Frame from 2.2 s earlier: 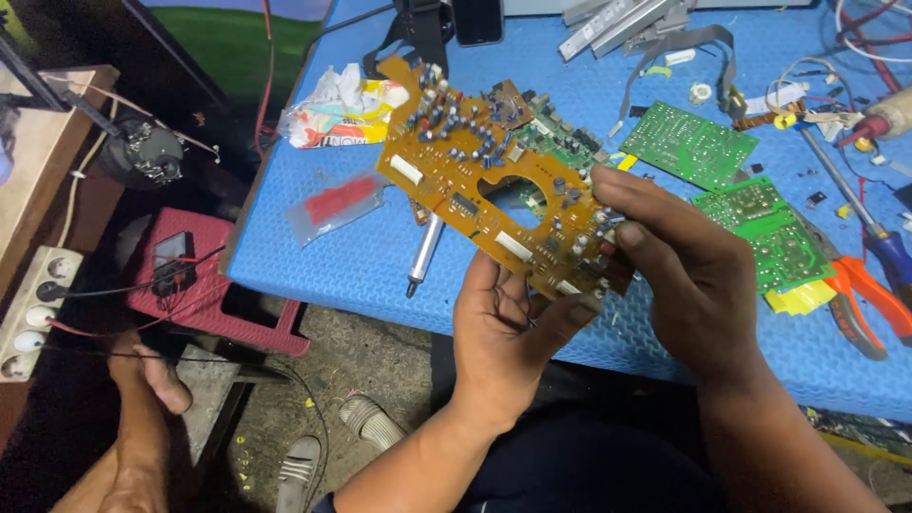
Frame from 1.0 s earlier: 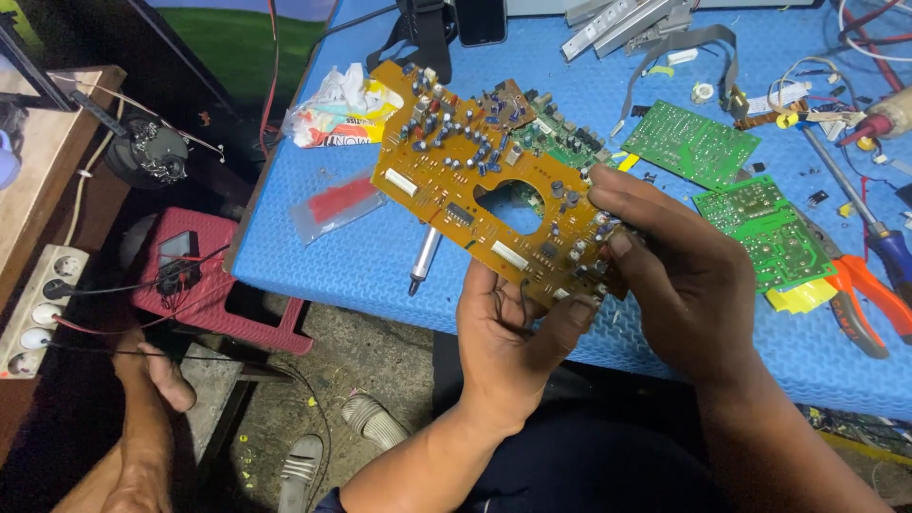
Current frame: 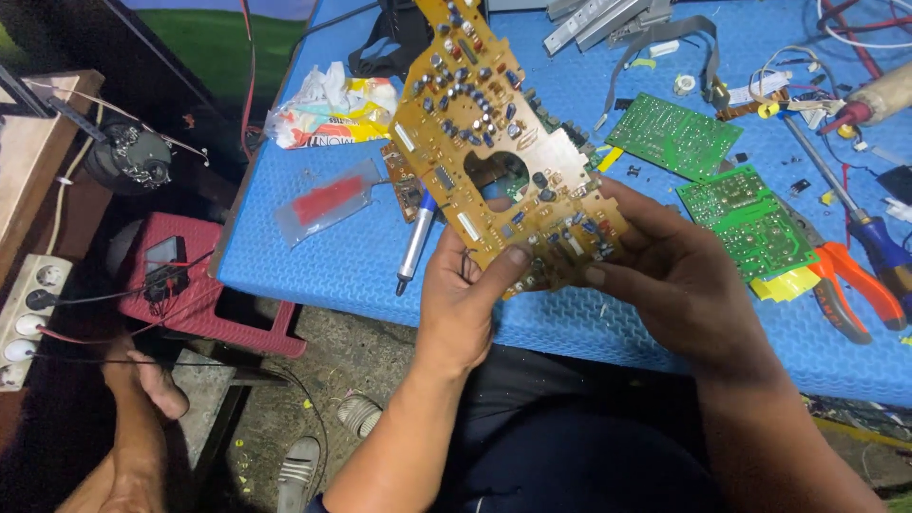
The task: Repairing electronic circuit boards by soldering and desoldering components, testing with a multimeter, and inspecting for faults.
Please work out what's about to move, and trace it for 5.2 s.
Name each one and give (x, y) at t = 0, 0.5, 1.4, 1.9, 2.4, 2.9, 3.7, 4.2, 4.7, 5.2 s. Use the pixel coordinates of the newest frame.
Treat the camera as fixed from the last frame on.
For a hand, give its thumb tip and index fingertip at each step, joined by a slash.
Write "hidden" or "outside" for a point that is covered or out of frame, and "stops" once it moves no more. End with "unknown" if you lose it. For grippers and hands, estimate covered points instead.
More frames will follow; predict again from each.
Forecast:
large amber and green circuit board with a round cutout: (492, 145) (507, 138) (545, 154) (543, 169) (543, 164) (546, 167) (551, 174) stops
left hand: (520, 251)/(503, 205) (516, 248)/(517, 196) (537, 248)/(537, 188) (553, 270)/(530, 194) (564, 266)/(524, 192) (564, 269)/(529, 189) (560, 276)/(544, 194) (559, 279)/(552, 200) (558, 269)/(548, 210) (569, 282)/(560, 216)
right hand: (590, 281)/(596, 187) (601, 265)/(570, 183) (596, 260)/(620, 189) (588, 272)/(610, 204) (586, 272)/(600, 212) (588, 275)/(602, 216) (588, 293)/(591, 232) (586, 306)/(587, 240) (598, 274)/(628, 196) (590, 272)/(628, 200)

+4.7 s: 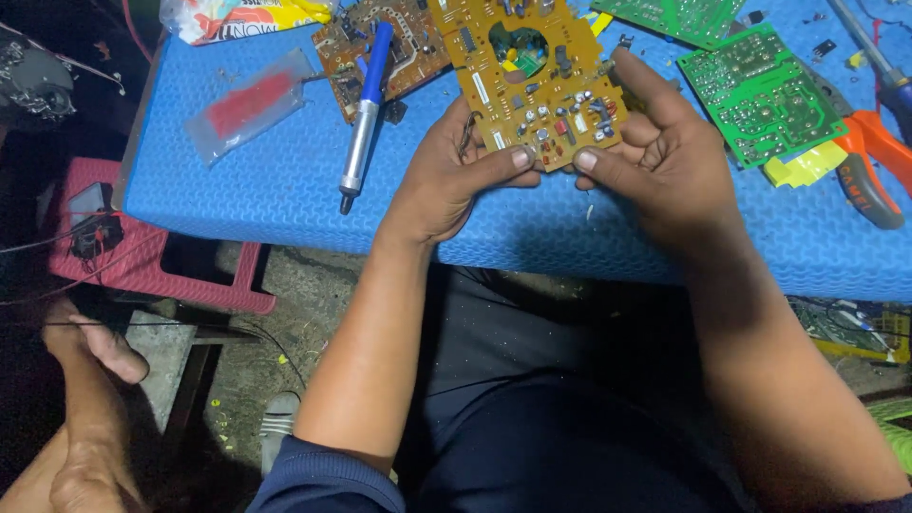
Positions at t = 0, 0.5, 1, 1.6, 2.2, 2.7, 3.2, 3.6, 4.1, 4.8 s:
left hand: (528, 160)/(515, 87) (542, 172)/(528, 84) (535, 168)/(530, 96) (521, 172)/(521, 101) (519, 169)/(519, 98) (509, 153)/(514, 105) (506, 145)/(511, 112) (506, 146)/(510, 114) (507, 147)/(514, 124) (501, 146)/(513, 139)
right hand: (578, 163)/(617, 55) (569, 159)/(616, 55) (571, 159)/(594, 82) (573, 157)/(590, 101) (572, 157)/(587, 87) (570, 163)/(582, 92) (569, 166)/(585, 92) stops

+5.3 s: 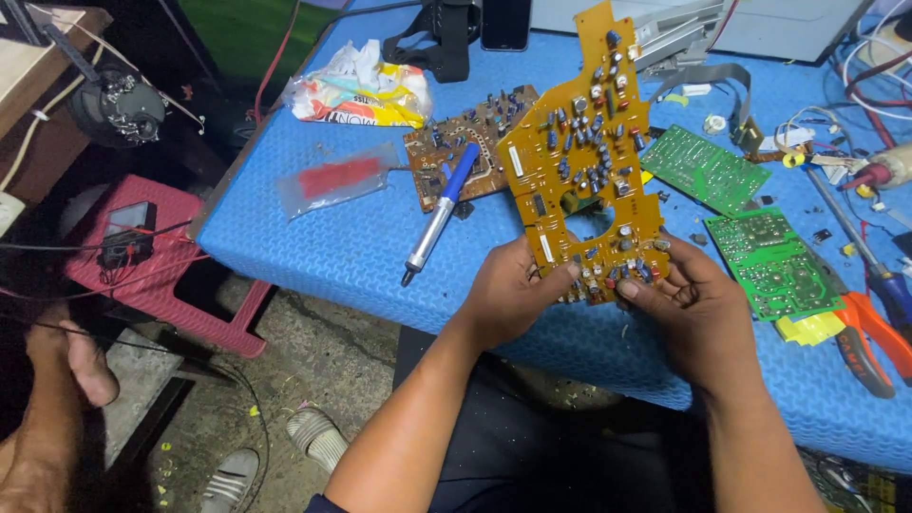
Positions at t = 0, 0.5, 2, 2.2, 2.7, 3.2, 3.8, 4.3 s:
large amber and green circuit board with a round cutout: (584, 178) (581, 180) (541, 207) stops
left hand: (574, 263)/(582, 254) (571, 263)/(572, 229) (531, 271)/(531, 258) (533, 273)/(533, 257) (534, 276)/(536, 265) (536, 277)/(538, 265) (536, 276)/(539, 268) (537, 278)/(541, 272)
right hand: (621, 292)/(637, 236) (621, 292)/(635, 235) (659, 269)/(661, 235) stops

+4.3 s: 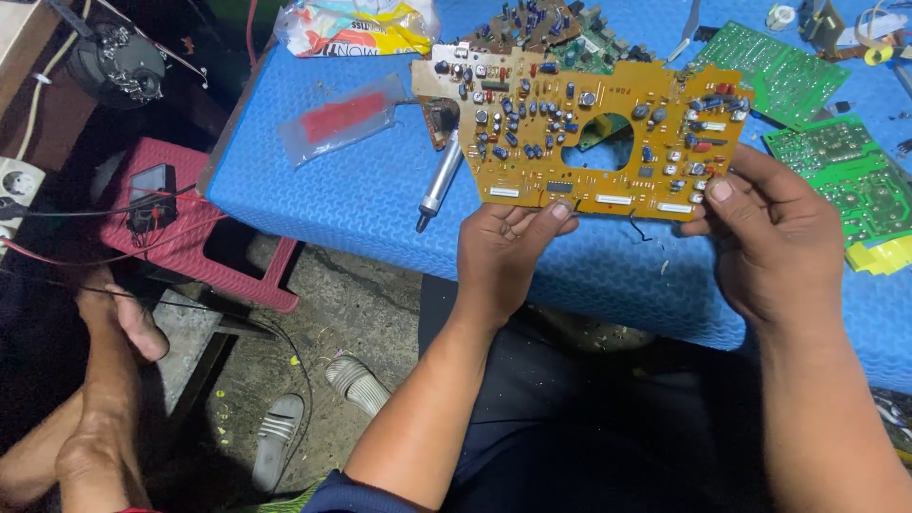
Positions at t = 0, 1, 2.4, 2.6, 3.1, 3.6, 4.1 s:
large amber and green circuit board with a round cutout: (570, 135) (570, 136) (580, 157) (585, 133) (606, 153) (557, 239) (567, 226)
left hand: (563, 213)/(568, 207) (565, 214)/(569, 207) (551, 199)/(541, 184) (548, 194)/(546, 171) (557, 189)/(553, 186) (575, 207)/(603, 188) (559, 198)/(591, 202)
right hand: (712, 192)/(716, 148) (712, 192)/(714, 148) (692, 220)/(720, 201) (682, 230)/(688, 192) (686, 269)/(711, 252) (689, 345)/(651, 338) (688, 322)/(658, 321)

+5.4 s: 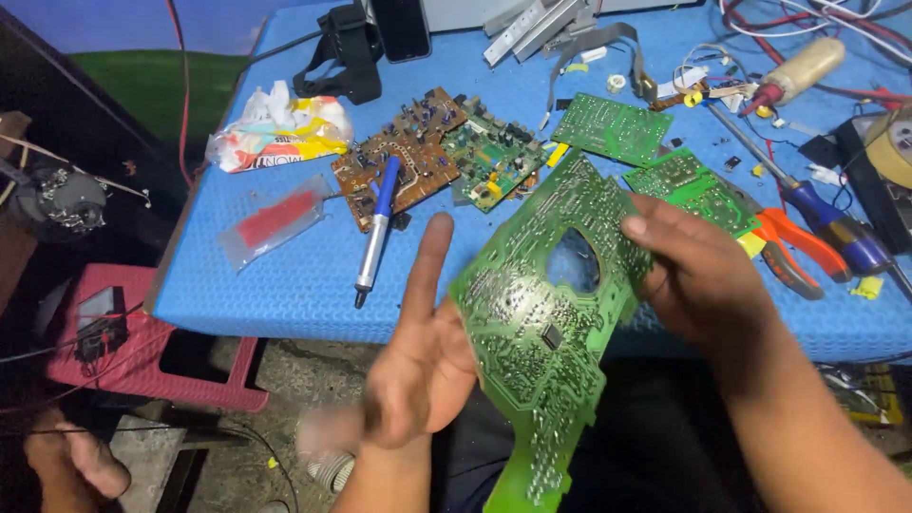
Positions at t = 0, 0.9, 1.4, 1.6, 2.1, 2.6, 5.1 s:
large amber and green circuit board with a round cutout: (553, 299) (519, 257) (514, 264) (519, 263) (524, 262) (521, 263) (511, 271)
left hand: (403, 353)/(446, 228) (483, 300)/(466, 268) (472, 294)/(462, 269) (466, 291)/(465, 275) (479, 284)/(468, 270) (475, 281)/(466, 270) (462, 289)/(462, 294)
right hand: (634, 253)/(617, 213) (569, 284)/(567, 219) (568, 289)/(561, 230) (566, 287)/(565, 232) (577, 289)/(573, 235) (577, 283)/(570, 236) (852, 12)/(860, 37)

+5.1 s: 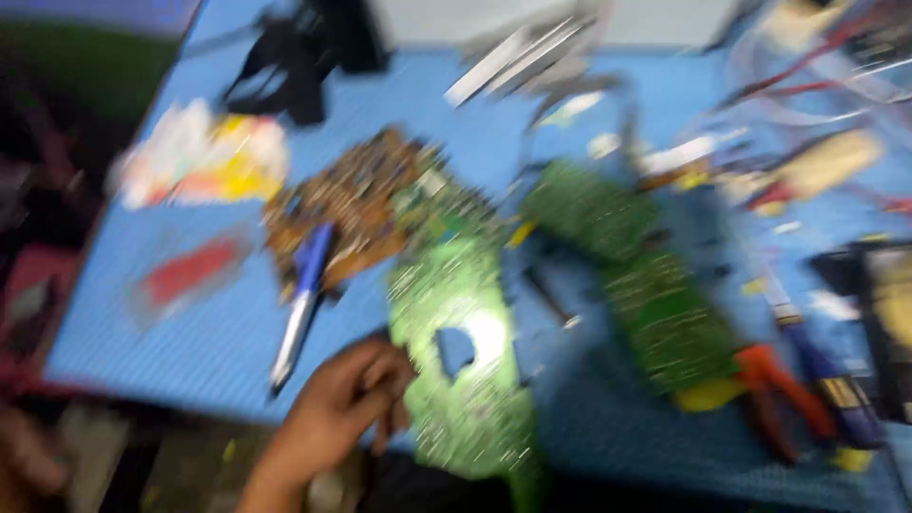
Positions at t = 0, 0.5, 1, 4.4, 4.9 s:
soldering iron with a worn dark handle: hidden hidden (601, 497) (485, 281) (472, 284)
left hand: (402, 383)/(402, 388) (409, 375)/(415, 350) (408, 379)/(399, 371) unknown

